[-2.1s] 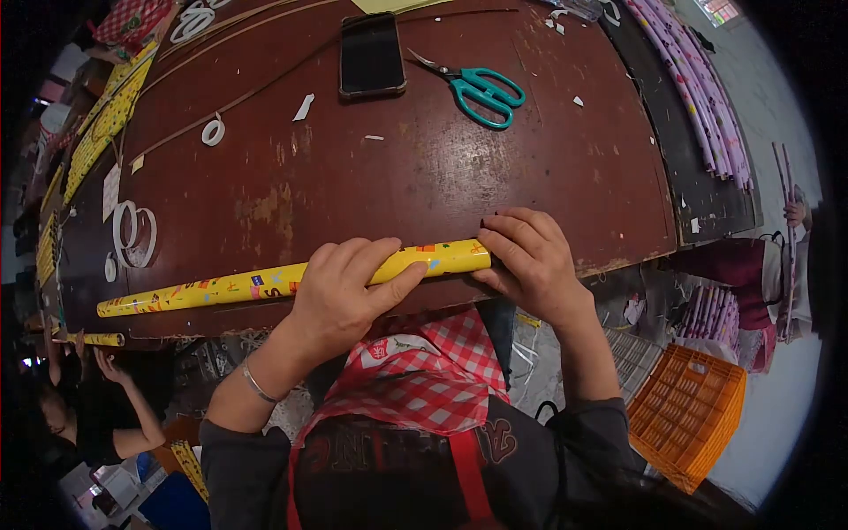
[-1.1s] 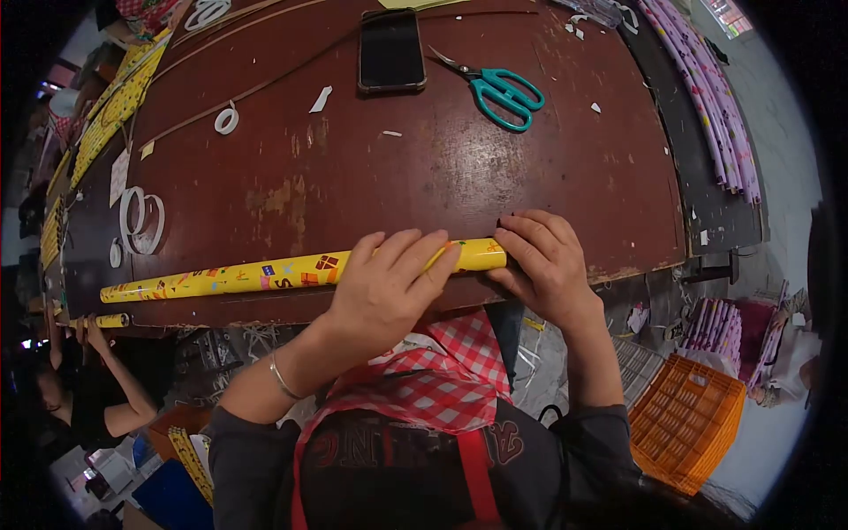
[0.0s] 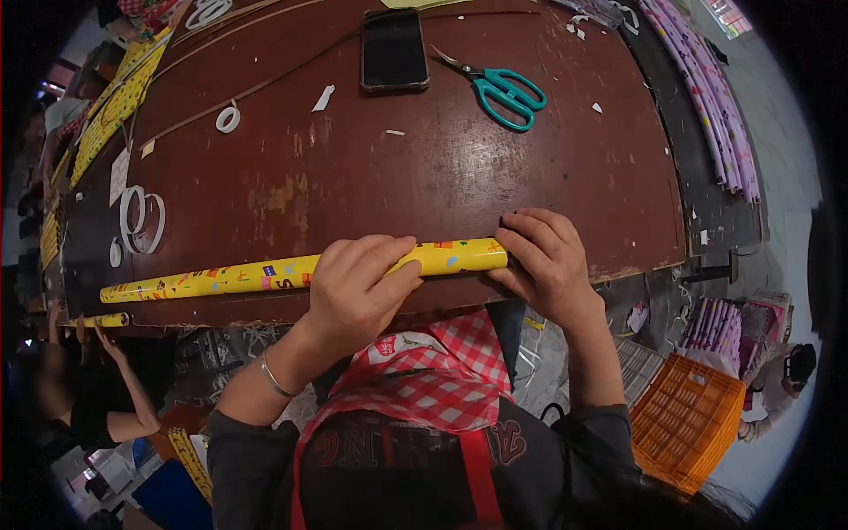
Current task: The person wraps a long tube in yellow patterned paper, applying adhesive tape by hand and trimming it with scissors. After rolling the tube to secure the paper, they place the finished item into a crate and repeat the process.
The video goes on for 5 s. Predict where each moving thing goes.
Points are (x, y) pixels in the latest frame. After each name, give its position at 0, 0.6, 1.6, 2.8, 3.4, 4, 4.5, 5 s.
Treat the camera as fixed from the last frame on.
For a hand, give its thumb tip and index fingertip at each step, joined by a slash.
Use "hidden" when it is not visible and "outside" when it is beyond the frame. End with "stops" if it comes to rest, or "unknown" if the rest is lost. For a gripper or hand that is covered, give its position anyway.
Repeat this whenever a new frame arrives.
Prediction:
yellow patterned paper-wrapped tube: (305, 272) (302, 273) (294, 274) (275, 277) (260, 273) (260, 275) (249, 277) (238, 278)
left hand: (411, 283)/(414, 264) (402, 283)/(413, 261) (393, 285)/(405, 261) (274, 292)/(267, 270) (295, 296)/(277, 264) (302, 289)/(285, 269) (266, 292)/(252, 275) (214, 296)/(199, 279)
right hand: (494, 271)/(501, 234) (495, 271)/(501, 237) (483, 281)/(507, 211) (439, 279)/(427, 235) (447, 269)/(432, 226) (453, 271)/(437, 226) stops

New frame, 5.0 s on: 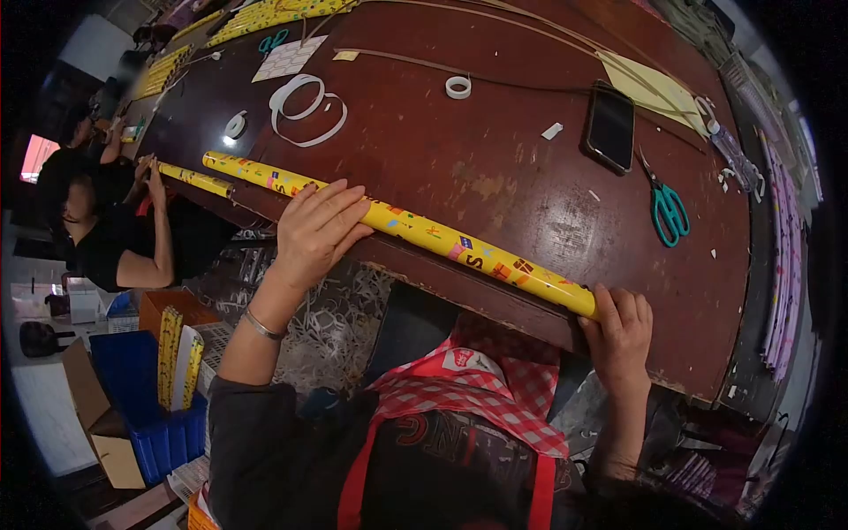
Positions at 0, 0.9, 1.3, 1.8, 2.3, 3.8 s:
yellow patterned paper-wrapped tube: (411, 228) (450, 242) (457, 248) (403, 310) (384, 318) (193, 371)
left hand: (364, 228)/(365, 203) (450, 263)/(452, 234) (485, 276)/(476, 255) (445, 344)/(428, 322) (434, 337)/(424, 323) (191, 396)/(208, 369)
right hand: (584, 321)/(597, 285) (534, 290)/(544, 259) (531, 285)/(539, 259) (484, 348)/(487, 321) (461, 344)/(462, 322) (178, 331)/(155, 355)

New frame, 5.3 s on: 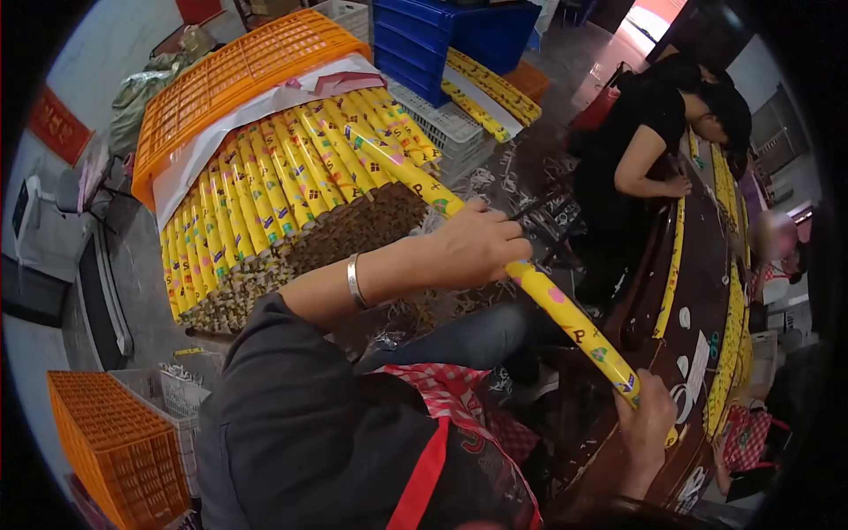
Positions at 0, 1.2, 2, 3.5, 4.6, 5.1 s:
yellow patterned paper-wrapped tube: (510, 262) (313, 233) (205, 270) hidden hidden hidden
left hand: (502, 272)/(516, 259) (312, 226)/(315, 222) (195, 225)/(196, 223) (294, 119)/(288, 113) unknown
right hand: (621, 395)/(640, 372) (415, 339)/(422, 301) (426, 374)/(436, 347) (569, 376)/(582, 362) (529, 360)/(539, 346) (514, 353)/(524, 340)

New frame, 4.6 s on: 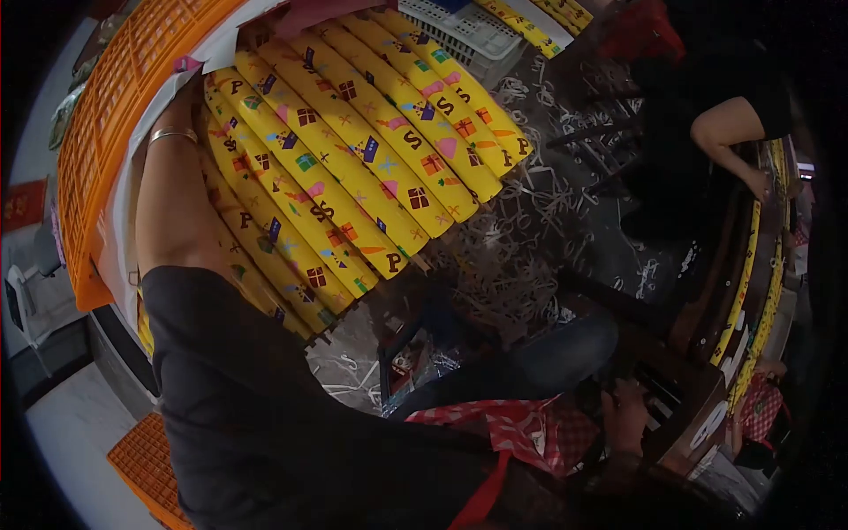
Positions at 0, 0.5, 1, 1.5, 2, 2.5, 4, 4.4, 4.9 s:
yellow patterned paper-wrapped tube: (517, 21) (517, 21) (517, 21) (517, 21) (517, 21) (517, 21) (517, 21) (517, 21) outside
right hand: (605, 397)/(617, 380) (592, 390)/(602, 373) (581, 392)/(591, 378) (581, 391)/(590, 375) (593, 418)/(607, 404) (664, 435)/(677, 425) unknown

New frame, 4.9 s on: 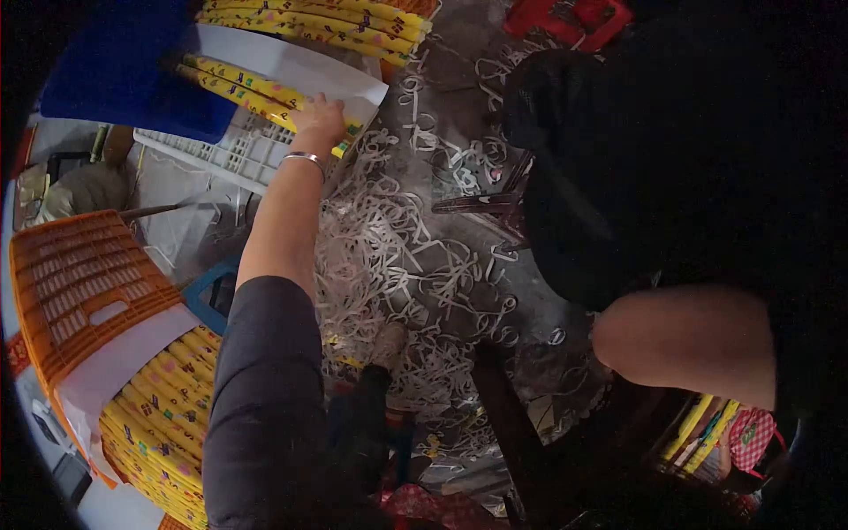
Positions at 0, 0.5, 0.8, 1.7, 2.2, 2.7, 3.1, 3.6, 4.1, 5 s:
yellow patterned paper-wrapped tube: (258, 86) (249, 67) (258, 264) hidden outside outside outside outside outside outside
left hand: (335, 120)/(338, 109) (317, 83)/(329, 75) (388, 317)/(393, 311) unknown

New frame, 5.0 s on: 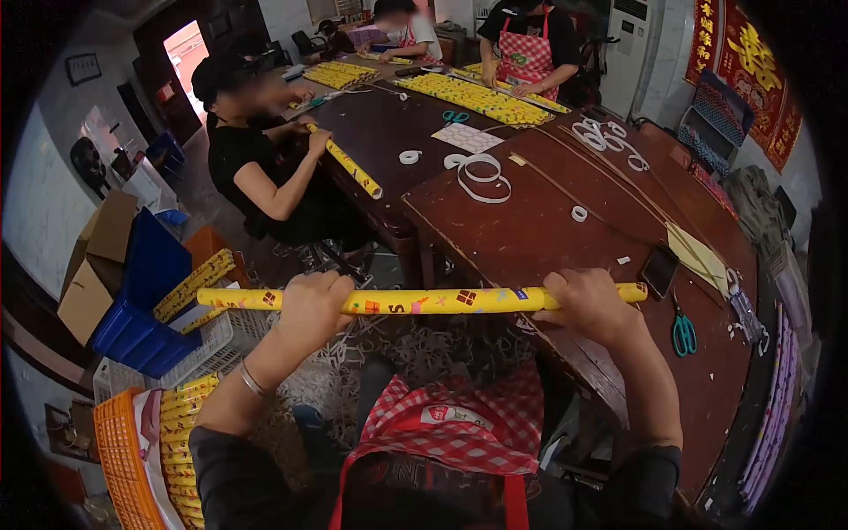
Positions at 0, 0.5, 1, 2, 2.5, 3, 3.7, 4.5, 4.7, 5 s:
yellow patterned paper-wrapped tube: (431, 301) (446, 313) (459, 298) (517, 325) (481, 180) (545, 176) (516, 186) (529, 185) (536, 208) (546, 243)
left hand: (365, 327)/(344, 305) (361, 349)/(346, 329) (397, 308)/(393, 300) (397, 404)/(404, 391) (431, 317)/(423, 308) (555, 121)/(548, 132) (520, 141)/(513, 147) (540, 159)/(531, 166) (544, 177)/(537, 187) (546, 200)/(537, 215)
right hand: (545, 310)/(558, 292) (553, 293)/(558, 283) (497, 299)/(502, 295) (608, 253)/(616, 250) (623, 268)/(633, 249) (562, 235)/(565, 218) (528, 302)/(538, 274) (570, 332)/(588, 318) (578, 357)/(595, 346) (604, 375)/(618, 369)

